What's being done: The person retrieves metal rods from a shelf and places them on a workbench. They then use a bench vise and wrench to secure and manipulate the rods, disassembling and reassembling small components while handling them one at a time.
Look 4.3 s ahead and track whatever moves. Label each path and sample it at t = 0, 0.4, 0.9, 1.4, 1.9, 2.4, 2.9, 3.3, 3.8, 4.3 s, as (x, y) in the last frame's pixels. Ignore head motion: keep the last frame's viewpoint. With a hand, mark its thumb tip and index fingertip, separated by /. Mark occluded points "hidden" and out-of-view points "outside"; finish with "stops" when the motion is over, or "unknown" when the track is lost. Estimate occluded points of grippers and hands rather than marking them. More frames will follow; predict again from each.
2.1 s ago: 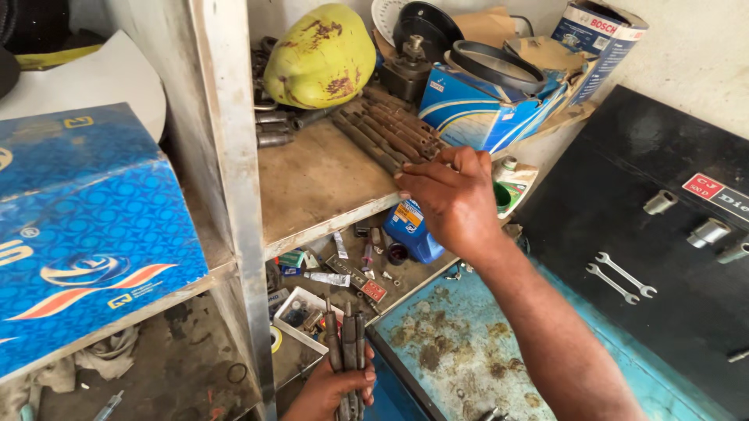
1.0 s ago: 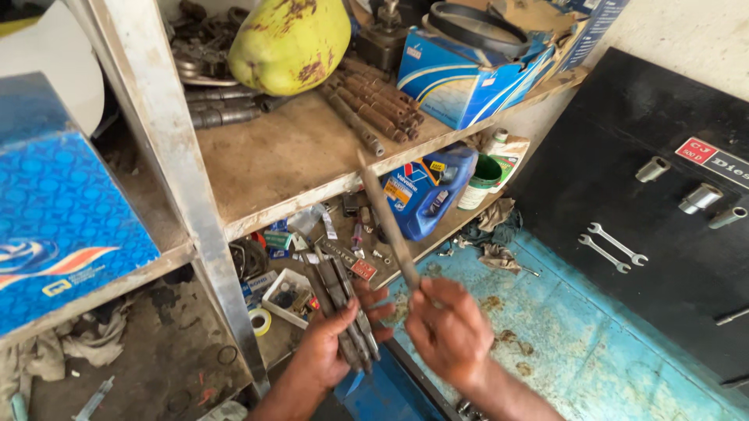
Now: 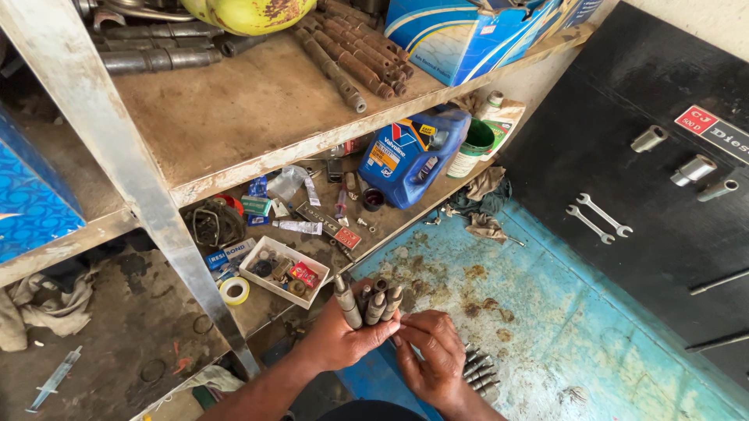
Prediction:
bundle of metal injector rods: (369, 305) (372, 307) (378, 308) (361, 344) (381, 345) (413, 359) (475, 395) outside (517, 417) outside
rusty metal injector rod: (392, 304) (395, 309) (397, 312) (374, 339) (394, 349) (433, 371) (491, 415) outside outside outside
steel injector rod: hidden hidden hidden hidden (367, 344) (382, 349) (439, 380) (472, 418) (486, 397) (489, 391)
left hand: (395, 324)/(392, 304) (395, 330)/(396, 312) (391, 339)/(388, 325) (369, 372)/(366, 363) (384, 367)/(396, 348) (405, 365)/(414, 360) (447, 407)/(464, 392) outside outside/(497, 415) (493, 415)/(497, 405)
right hand: (395, 334)/(400, 325) (392, 331)/(399, 323) (389, 339)/(395, 331) (402, 363)/(404, 353) (415, 356)/(392, 335) (415, 374)/(413, 349) (468, 413)/(475, 390) outside outside/(520, 420) outside

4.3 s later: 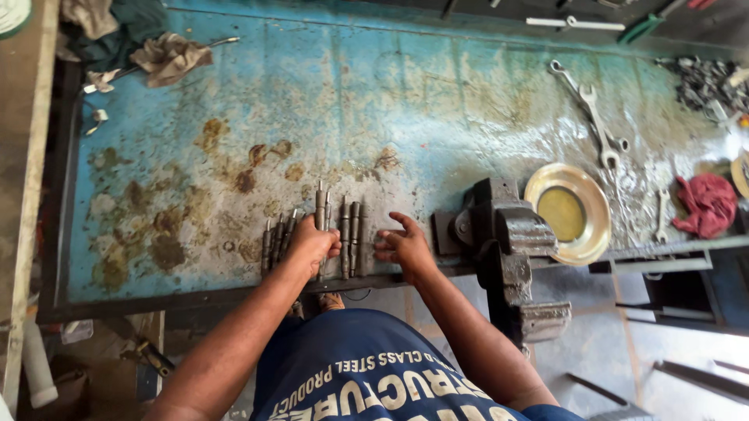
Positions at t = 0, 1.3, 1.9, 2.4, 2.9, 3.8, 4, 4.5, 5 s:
steel injector rod: (321, 220) (468, 224) (518, 242) (519, 248) stops
steel vise handle: hidden (475, 345) (555, 352) (542, 344) (462, 350) (447, 340) (562, 335) (453, 336) (569, 334)
sliding vise jaw: (540, 320) (540, 320) (519, 313) (514, 309) (522, 309) (515, 302) (515, 298) (520, 298) (525, 294)
left hand: (337, 235)/(336, 222) (479, 239)/(481, 223) (520, 260)/(519, 246) (523, 265)/(518, 250) (521, 264)/(515, 250) (527, 268)/(520, 251) stops
right hand: (384, 232)/(390, 215) (454, 359)/(450, 355) (482, 376)/(479, 375) (491, 365)/(488, 359) (473, 376)/(469, 376) (471, 359)/(463, 361) (501, 349)/(494, 349) (466, 363)/(459, 364) (494, 350)/(491, 345)

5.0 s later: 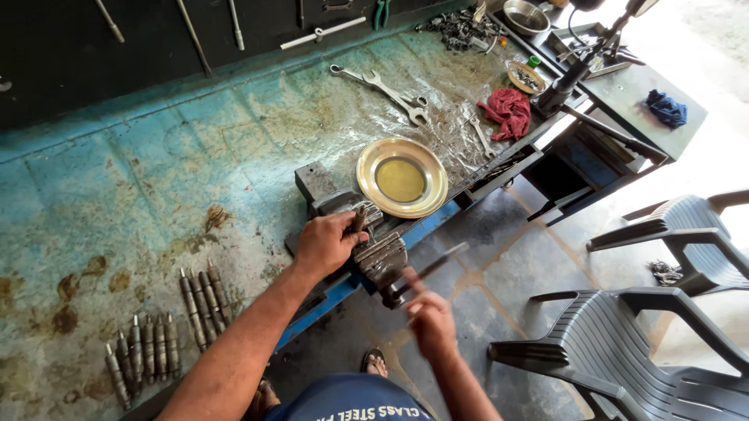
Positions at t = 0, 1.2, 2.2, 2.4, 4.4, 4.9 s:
steel injector rod: (358, 221) (360, 222) (359, 220) (364, 217) (324, 233) (329, 237)
steel vise handle: (432, 268) (344, 317) (399, 267) (424, 259) (343, 304) (361, 314)
sliding vise jaw: (382, 257) (378, 253) (377, 244) (375, 247) (369, 253) (374, 240)
left hand: (370, 234)/(357, 226) (365, 235)/(361, 228) (370, 229)/(372, 210) (372, 222)/(378, 212) (339, 231)/(338, 221) (329, 245)/(330, 230)
right hand: (403, 320)/(398, 317) (381, 334)/(373, 327) (394, 308)/(388, 307) (417, 261)/(415, 262) (322, 324)/(317, 312) (394, 324)/(381, 302)

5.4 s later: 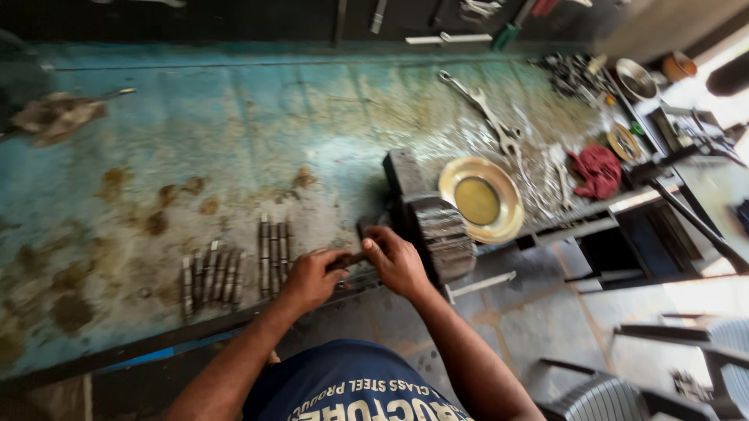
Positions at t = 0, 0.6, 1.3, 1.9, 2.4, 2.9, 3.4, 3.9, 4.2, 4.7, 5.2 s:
steel injector rod: (345, 261) (277, 250) (269, 226) (244, 203) (257, 204) (261, 198) (246, 216) (239, 203) (239, 204) (239, 213) (240, 216)
dark nozzle cap nut: hidden (294, 240) (282, 211) (243, 184) (256, 184) (291, 157) hidden hidden hidden hidden hidden
small silver injector nozzle: hidden hidden hidden hidden hidden (275, 177) (287, 185) (287, 204) (283, 208) (281, 217) (282, 219)
left hand: (344, 270)/(346, 252) (281, 260)/(282, 244) (281, 229)/(285, 216) (252, 211)/(259, 200) (263, 210)/(271, 196) (264, 209)/(269, 187) (260, 218)/(263, 199) (259, 212)/(255, 188) (260, 210)/(256, 185) (260, 221)/(259, 199) (259, 223)/(258, 205)
right hand: (363, 248)/(365, 244) (281, 248)/(281, 237) (277, 221)/(268, 205) (233, 198)/(234, 182) (247, 200)/(247, 183) (276, 169)/(272, 162) (300, 178)/(298, 180) (306, 205)/(307, 201) (302, 213)/(303, 208) (302, 227)/(305, 225) (300, 229)/(306, 229)

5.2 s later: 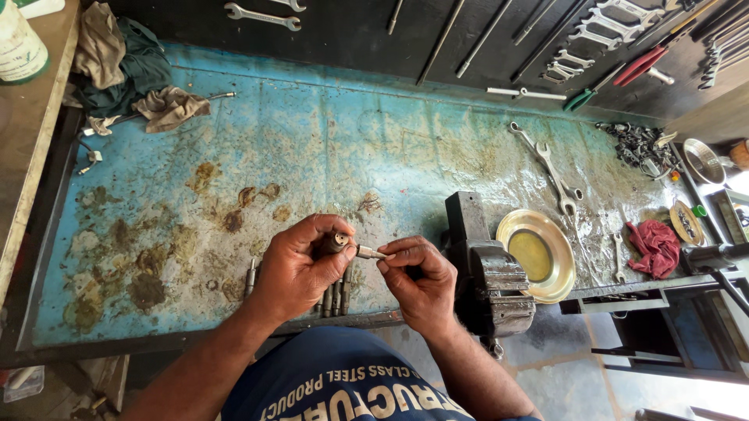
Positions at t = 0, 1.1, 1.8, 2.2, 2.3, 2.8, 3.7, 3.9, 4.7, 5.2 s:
steel injector rod: (335, 243) (298, 232) (326, 236) (309, 254) (309, 259) (316, 252) (322, 253) (323, 252) (316, 240) (228, 251)
dark nozzle cap nut: hidden hidden hidden hidden hidden (360, 228) (337, 245) (338, 244) (332, 231) (238, 236)
small silver injector nozzle: (370, 253) (397, 242) (359, 245) hidden hidden hidden hidden hidden hidden hidden
left hand: (350, 253)/(353, 236) (324, 237)/(319, 228) (346, 244)/(344, 230) (321, 261)/(326, 243) (321, 268)/(328, 247) (328, 260)/(330, 244) (335, 263)/(335, 241) (333, 263)/(334, 242) (326, 250)/(326, 230) (248, 251)/(236, 232)
right hand: (382, 264)/(390, 266) (402, 253)/(411, 253) (363, 255)/(366, 234) (372, 224)/(363, 212) (371, 229)/(365, 211) (371, 228)/(367, 220) (335, 238)/(355, 239) (330, 248)/(336, 235) (339, 225)/(348, 227) (312, 244)/(334, 232)

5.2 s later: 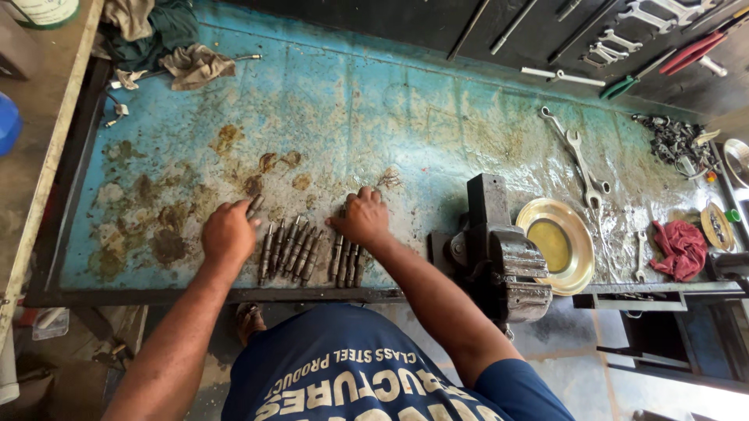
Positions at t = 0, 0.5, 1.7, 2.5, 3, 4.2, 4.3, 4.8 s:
steel injector rod: (246, 215) (226, 221) stops
steel injector rod: (337, 248) (342, 214) (334, 179) (328, 188) stops
dark steel injector rod: (344, 261) (344, 261) (344, 261) (346, 246) (336, 250) (331, 219) (333, 217) (342, 211)
left hand: (265, 217)/(254, 198) (336, 229)/(340, 227) (325, 188)/(326, 176) (345, 253)/(340, 235) (344, 243)/(353, 238) (352, 230)/(361, 214) (354, 227)/(362, 211) (358, 221)/(368, 206)
right hand: (328, 216)/(350, 207) (349, 204)/(350, 191) (369, 225)/(374, 224) (370, 223)/(370, 224) (370, 215)/(370, 214) (353, 218)/(354, 204) (353, 216)/(354, 205) (357, 213)/(358, 198)

